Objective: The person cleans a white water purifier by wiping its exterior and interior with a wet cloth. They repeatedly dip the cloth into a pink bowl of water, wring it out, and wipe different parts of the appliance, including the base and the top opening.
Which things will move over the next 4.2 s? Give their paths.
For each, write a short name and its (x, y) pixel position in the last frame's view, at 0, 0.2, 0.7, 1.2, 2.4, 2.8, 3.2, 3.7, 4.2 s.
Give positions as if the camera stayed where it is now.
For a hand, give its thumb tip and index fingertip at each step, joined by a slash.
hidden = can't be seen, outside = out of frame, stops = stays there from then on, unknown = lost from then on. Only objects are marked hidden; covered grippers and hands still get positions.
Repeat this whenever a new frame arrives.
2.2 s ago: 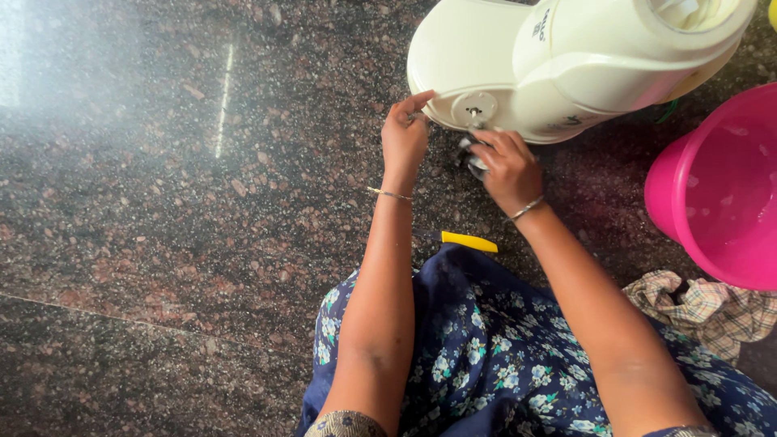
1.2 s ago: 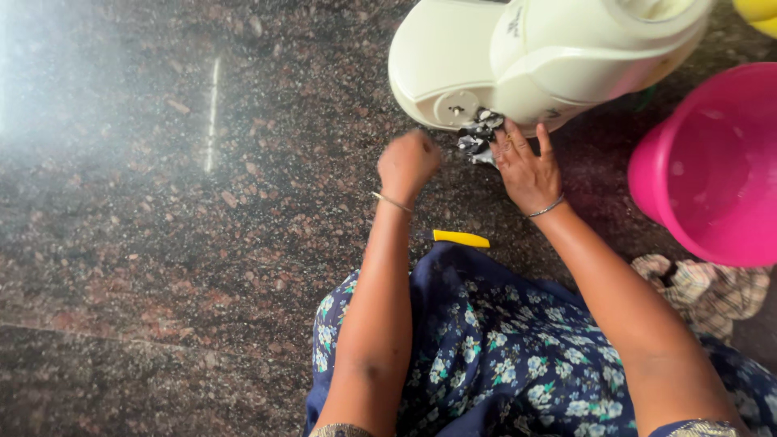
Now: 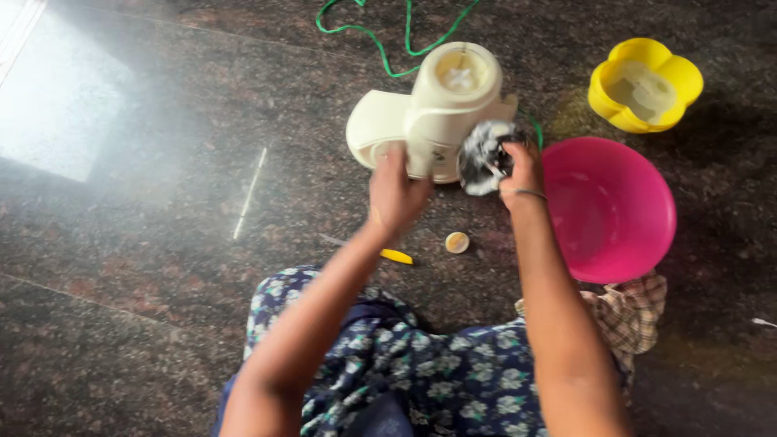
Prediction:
white appliance with green cord: (431, 115) (426, 111) (424, 115) (434, 112) (411, 133) (428, 131) stops
black and white polka-dot cloth: (488, 155) (490, 142) (473, 66) (493, 86) (442, 75) (480, 97) (454, 92) (458, 92) (458, 98)
left hand: (429, 177)/(411, 153) (419, 49)/(391, 35) (414, 69)/(411, 48) (422, 73)/(419, 46) (407, 88)/(416, 51) (408, 83)/(401, 70) (413, 96)/(402, 73) (417, 100)/(406, 75) (417, 104)/(408, 78)
right hand: (506, 154)/(505, 140) (511, 135)/(511, 119) (466, 79)/(479, 66) (478, 103)/(493, 91) (464, 67)/(452, 75) (505, 68)/(489, 71) (441, 91)/(432, 58) (445, 93)/(443, 53) (447, 100)/(440, 42)

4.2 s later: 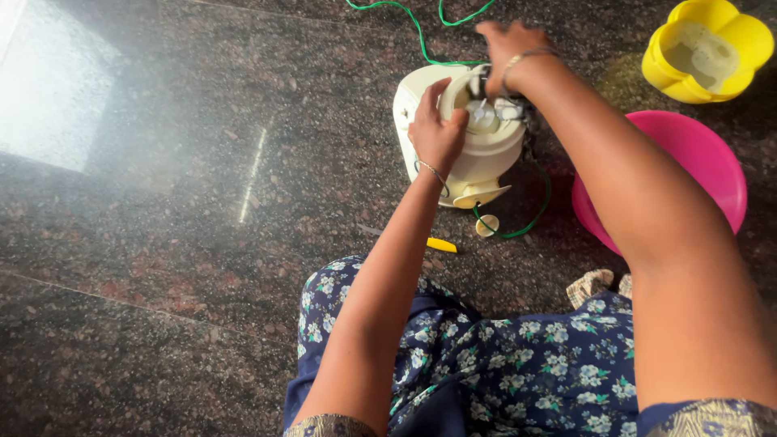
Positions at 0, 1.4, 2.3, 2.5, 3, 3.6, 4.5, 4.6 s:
white appliance with green cord: (474, 140) (461, 140) (458, 134) (458, 137) (463, 147) (464, 141) (461, 149) (461, 138)
black and white polka-dot cloth: (500, 97) (492, 97) (498, 85) (485, 112) (484, 95) (474, 102) (554, 130) (592, 118)
left hand: (458, 110)/(447, 80) (451, 106)/(442, 77) (435, 93)/(439, 77) (435, 92)/(438, 76) (442, 98)/(445, 81) (439, 95)/(442, 76) (441, 106)/(434, 85) (441, 94)/(438, 70)
right hand: (488, 101)/(479, 34) (481, 130)/(503, 112) (449, 118)/(459, 119) (474, 128)/(481, 121) (459, 107)/(468, 108) (487, 56)/(467, 54) (582, 133)/(586, 123) (629, 117)/(632, 107)

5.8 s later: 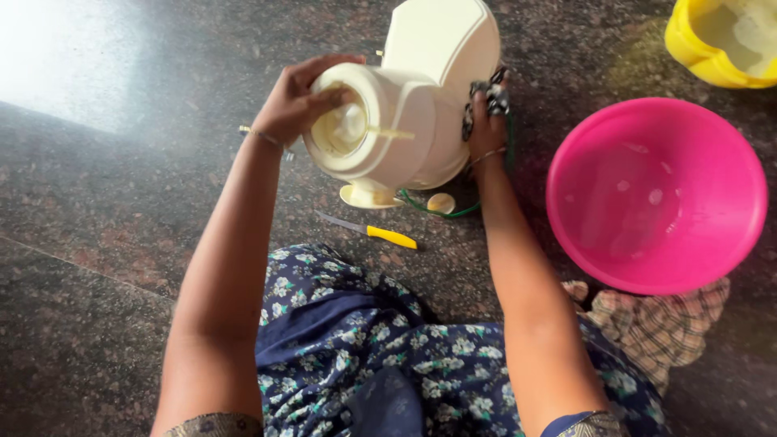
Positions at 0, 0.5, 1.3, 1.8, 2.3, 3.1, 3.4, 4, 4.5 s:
white appliance with green cord: (410, 115) (384, 103) (388, 101) (383, 92) (375, 87) (381, 82) (380, 84) (386, 85) (388, 89)
black and white polka-dot cloth: (489, 100) (452, 72) (483, 59) (468, 113) (484, 119) (462, 111) (479, 90) (475, 120) (466, 132)
left hand: (354, 96)/(359, 62) (307, 83)/(304, 54) (323, 81)/(314, 54) (319, 93)/(303, 71) (331, 65)/(303, 43) (341, 41)/(320, 16) (333, 35)/(316, 11) (333, 45)/(317, 15) (327, 44)/(320, 21)
right hand: (479, 101)/(497, 83) (432, 91)/(433, 68) (464, 56)/(466, 57) (458, 118)/(467, 125) (480, 121)/(475, 114) (463, 106)/(469, 86) (492, 81)/(491, 79) (447, 120)/(440, 112) (456, 98)/(449, 93)

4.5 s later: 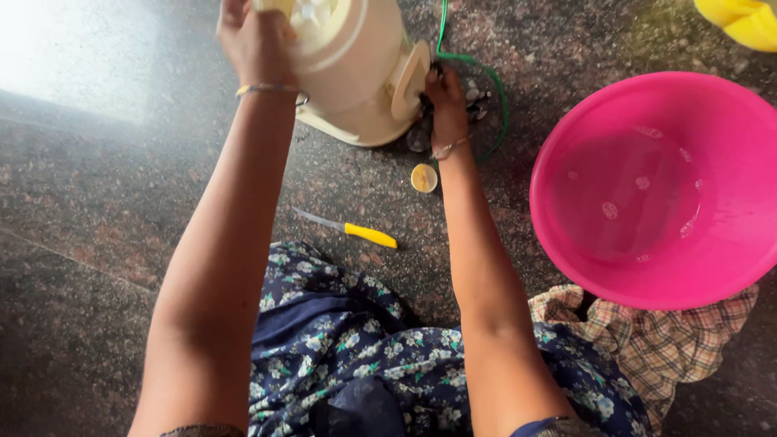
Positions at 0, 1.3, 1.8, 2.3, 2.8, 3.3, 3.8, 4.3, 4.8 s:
white appliance with green cord: (352, 67) (424, 78) (368, 80) (388, 70) (398, 65) (394, 65) (382, 71) (383, 69) (388, 65)
black and white polka-dot cloth: (452, 112) (364, 39) (301, 59) (356, 61) (429, 60) (360, 59) (338, 109) stops
yellow-handled knife: (347, 228) (347, 228) (347, 228) (347, 228) (347, 228) (347, 228) (347, 228) (458, 198) (406, 160)
left hand: (273, 16)/outside (367, 145)/(388, 143) (388, 144)/(312, 103) (406, 151)/(356, 126) (390, 150)/(367, 129) (378, 152)/(362, 141) (330, 116)/(301, 68) (318, 111)/(289, 66) (320, 120)/(290, 73)
right hand: (432, 73)/(425, 67) (333, 86)/(345, 69) (378, 50)/(383, 31) (382, 120)/(387, 119) (509, 68)/(509, 42) (373, 87)/(373, 73) (366, 259)/(363, 229) (506, 221)/(498, 185) (470, 182)/(440, 138)

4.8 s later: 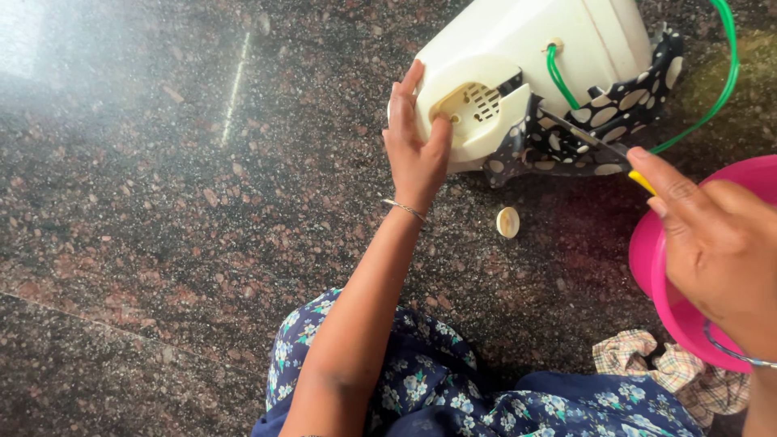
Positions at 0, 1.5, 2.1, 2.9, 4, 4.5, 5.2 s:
white appliance with green cord: (534, 70) (523, 74) (516, 76) (523, 76) stops
yellow-handled knife: (629, 171) (594, 179) (560, 164) (557, 157) (532, 125) (516, 132) (531, 159)
right hand: (655, 197)/(639, 151) (641, 204)/(627, 169) (622, 196)/(583, 166) (615, 191)/(577, 157) (605, 179)/(572, 139) (586, 168)/(551, 132) (553, 172)/(553, 143)

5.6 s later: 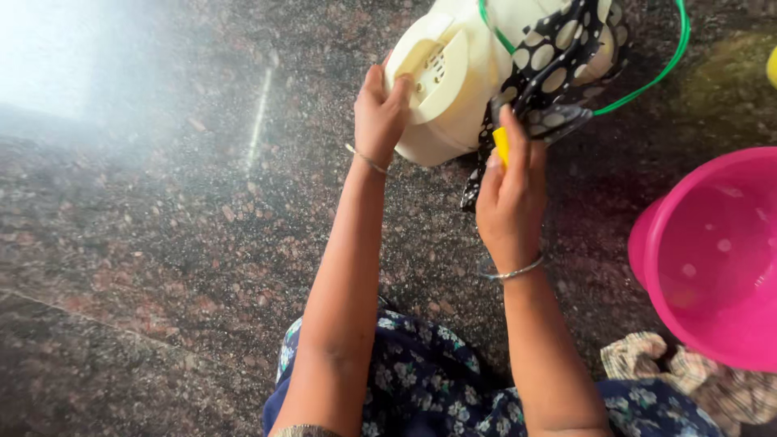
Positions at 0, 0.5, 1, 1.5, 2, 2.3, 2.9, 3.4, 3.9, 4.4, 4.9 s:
white appliance with green cord: (492, 67) (508, 63) (508, 73) (502, 75) (507, 80) (513, 74) (552, 101) (529, 115) (531, 139) (540, 146) (538, 153)
yellow-handled knife: (499, 134) (500, 114) (498, 85) (514, 100) (522, 99) (508, 114) (472, 135) (481, 155) (501, 199) (536, 88) (472, 95)
left hand: (405, 73)/(399, 66) (416, 65)/(414, 70) (418, 68)/(417, 67) (416, 68)/(416, 67) (417, 66)/(416, 66) (416, 63)/(412, 63) (437, 71)/(435, 50) (420, 91)/(423, 57) (409, 114)/(391, 89) (417, 113)/(403, 84) (418, 104)/(412, 74)
right hand: (494, 156)/(504, 114) (497, 138)/(515, 93) (510, 118)/(508, 71) (513, 118)/(518, 77) (516, 116)/(525, 78) (505, 134)/(517, 90) (466, 163)/(473, 127) (482, 176)/(490, 132) (513, 219)/(507, 185) (575, 96)/(543, 79) (512, 87)/(476, 78)

